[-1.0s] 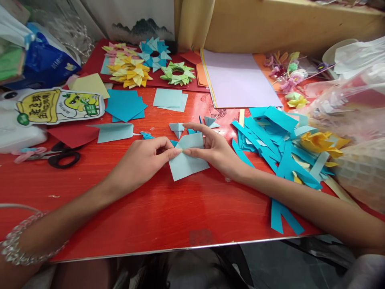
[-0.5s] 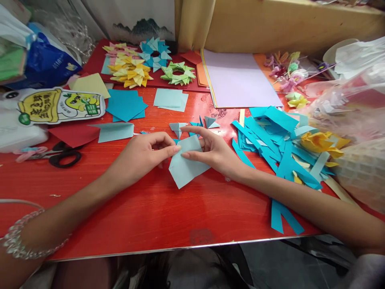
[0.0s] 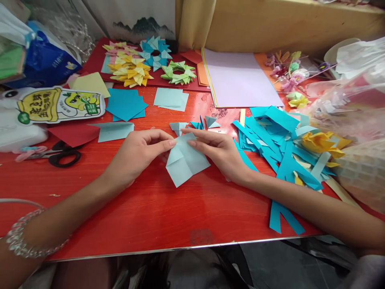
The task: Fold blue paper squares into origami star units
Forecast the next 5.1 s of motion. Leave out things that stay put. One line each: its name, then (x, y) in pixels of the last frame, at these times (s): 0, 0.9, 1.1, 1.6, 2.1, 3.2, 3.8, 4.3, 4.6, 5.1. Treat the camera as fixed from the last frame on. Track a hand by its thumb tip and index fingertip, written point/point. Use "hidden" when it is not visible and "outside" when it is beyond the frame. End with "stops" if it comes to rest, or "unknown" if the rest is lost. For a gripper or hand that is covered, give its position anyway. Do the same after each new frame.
light blue origami paper square: (187, 161) (185, 163) (184, 164) (185, 163) (187, 167) (190, 147) (192, 144) (187, 153) (185, 156) (183, 155)
left hand: (178, 142)/(179, 148) (180, 144)/(181, 147) (180, 144)/(181, 148) (180, 144)/(180, 149) (183, 146)/(181, 153) (180, 144)/(177, 149) (184, 148)/(180, 156) (180, 144)/(180, 152) (181, 146)/(179, 153) (180, 143)/(178, 150)
right hand: (191, 143)/(181, 133) (190, 143)/(184, 139) (185, 150)/(178, 153) (187, 148)/(182, 154) (185, 150)/(184, 159) (194, 136)/(190, 125) (196, 137)/(189, 127) (193, 145)/(181, 137) (188, 143)/(183, 138) (186, 148)/(178, 144)

